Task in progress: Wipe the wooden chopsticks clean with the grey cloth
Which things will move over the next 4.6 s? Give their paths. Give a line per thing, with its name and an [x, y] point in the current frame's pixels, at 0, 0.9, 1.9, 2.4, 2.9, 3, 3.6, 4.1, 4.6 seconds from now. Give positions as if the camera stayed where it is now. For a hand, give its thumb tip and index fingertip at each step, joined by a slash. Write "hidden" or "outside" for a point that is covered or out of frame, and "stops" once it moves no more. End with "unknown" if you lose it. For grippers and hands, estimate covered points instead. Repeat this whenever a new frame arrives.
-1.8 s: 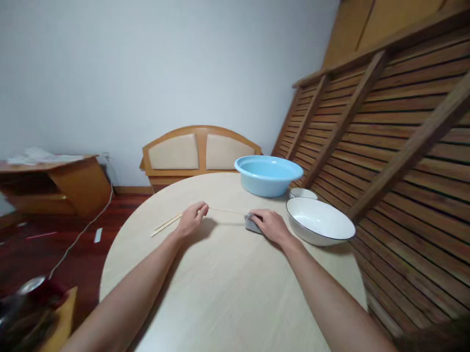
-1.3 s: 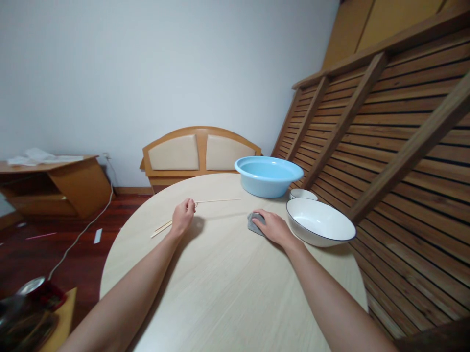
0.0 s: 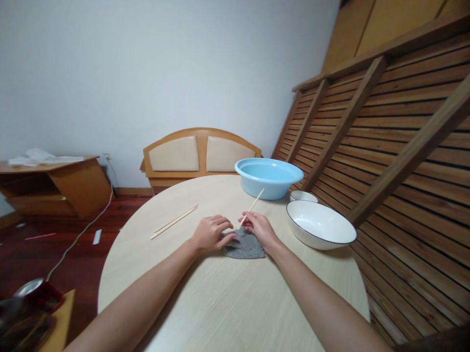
grey cloth: [245, 245] [243, 243] [243, 243] [243, 247] [243, 235] [243, 234] stops
wooden chopstick: [251, 208] [271, 219] [278, 217] stops
wooden chopstick: [174, 223] [174, 223] [174, 223] [204, 225] [225, 226] [234, 227] [245, 222] [248, 223] [250, 223]
left hand: [233, 234]/[232, 231] [192, 214]/[192, 217] [187, 214]/[190, 214] [213, 223]/[217, 221] [214, 224]/[213, 227] [219, 225]/[218, 226] [225, 222]/[227, 220] [225, 224]/[226, 223] [229, 226]/[226, 228]
right hand: [245, 212]/[240, 215] [276, 221]/[270, 223] [276, 219]/[271, 218] [238, 239]/[236, 233] [245, 226]/[245, 223] [244, 223]/[244, 220] [241, 226]/[238, 222] [241, 226]/[235, 220] [240, 226]/[237, 224]

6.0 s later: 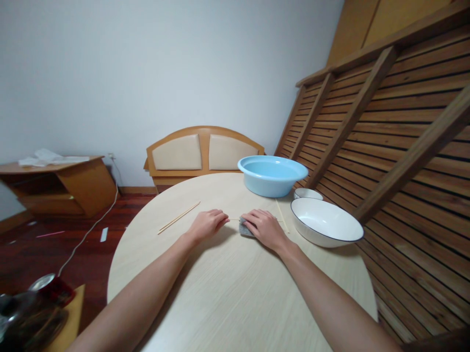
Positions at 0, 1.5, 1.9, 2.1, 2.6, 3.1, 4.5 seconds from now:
wooden chopstick: [245, 220] [245, 221] [255, 222] [253, 220] [250, 220] [237, 215] [250, 218]

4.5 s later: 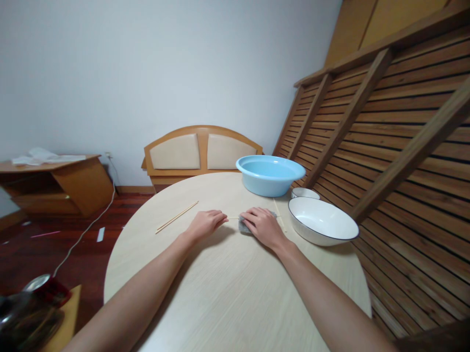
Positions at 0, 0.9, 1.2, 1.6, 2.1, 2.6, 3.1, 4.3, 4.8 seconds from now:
wooden chopstick: [248, 217] [239, 216] [235, 214] [239, 216] [253, 220] [240, 216] [229, 212] [237, 215] [253, 222]
left hand: [227, 221]/[224, 222] [223, 219]/[222, 218] [218, 216]/[217, 216] [222, 217]/[220, 221] [233, 222]/[230, 229] [224, 215]/[219, 225] [213, 208]/[211, 221] [219, 217]/[220, 217] [233, 224]/[228, 228]

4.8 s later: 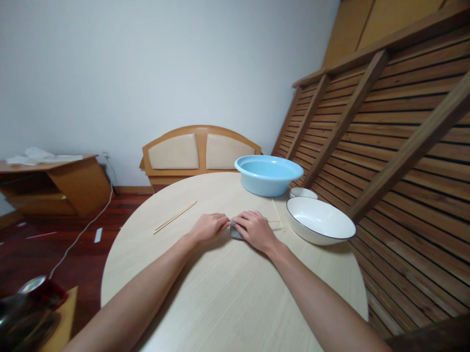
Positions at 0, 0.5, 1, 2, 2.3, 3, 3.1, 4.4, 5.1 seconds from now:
grey cloth: [241, 229] [245, 224] [249, 221] [250, 223] [251, 222] [253, 223] [253, 224] [231, 249] [237, 248]
wooden chopstick: [250, 222] [239, 217] [223, 210] [218, 210] [219, 208] [220, 210] [221, 211] [219, 198] [252, 204]
left hand: [230, 224]/[225, 228] [222, 216]/[218, 225] [208, 204]/[204, 217] [201, 200]/[192, 214] [204, 200]/[199, 214] [205, 208]/[206, 212] [205, 208]/[206, 212] [204, 201]/[206, 205] [230, 219]/[232, 223]
right hand: [235, 226]/[232, 223] [241, 220]/[238, 219] [248, 215]/[244, 214] [247, 216]/[245, 215] [249, 214]/[247, 214] [250, 215]/[248, 214] [250, 216]/[248, 215] [220, 244]/[213, 243] [244, 205]/[240, 209]

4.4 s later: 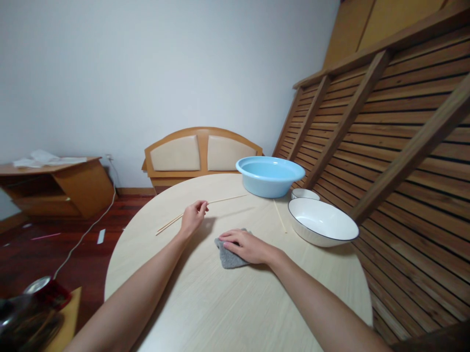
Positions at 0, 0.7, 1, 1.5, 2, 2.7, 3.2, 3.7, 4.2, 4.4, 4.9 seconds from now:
grey cloth: [234, 250] [240, 249] [240, 249] [240, 249] [240, 249] [240, 249] [240, 249] [243, 258] [244, 262] [244, 259] [244, 233]
wooden chopstick: [222, 199] [255, 204] [262, 207] [266, 217] [264, 217] [275, 213] [276, 215] stops
wooden chopstick: [176, 220] [176, 220] [176, 220] [176, 220] [176, 220] [186, 219] [193, 220] [209, 224] [214, 223] [212, 216] [237, 224]
left hand: [207, 202]/[209, 206] [232, 220]/[235, 224] [218, 216]/[221, 216] [199, 215]/[198, 212] [199, 215]/[198, 213] [208, 216]/[208, 217] [201, 215]/[203, 216] [210, 223]/[208, 224] [214, 220]/[214, 222] [213, 217]/[217, 216] [226, 224]/[229, 224]
right hand: [223, 245]/[216, 244] [246, 206]/[242, 210] [260, 207]/[257, 206] [267, 218]/[264, 217] [266, 220]/[265, 224] [263, 217]/[274, 214] [257, 216]/[260, 211] [235, 244]/[233, 241] [235, 250]/[235, 244] [234, 245]/[236, 243] [244, 224]/[243, 216]

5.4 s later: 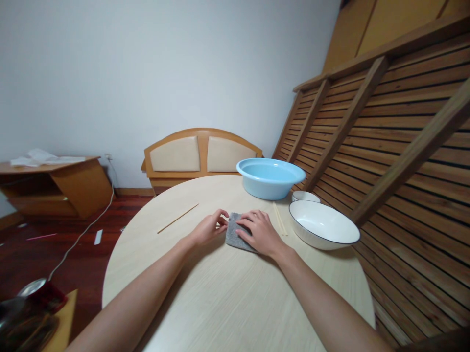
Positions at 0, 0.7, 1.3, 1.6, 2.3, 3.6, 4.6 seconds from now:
wooden chopstick: [241, 219] [246, 223] [254, 228] [253, 224] stops
left hand: [228, 227]/[228, 219] [228, 223]/[229, 223] [233, 228]/[223, 236] [233, 224]/[227, 238] [231, 226]/[231, 226] [229, 221]/[223, 234] [230, 223]/[224, 235]

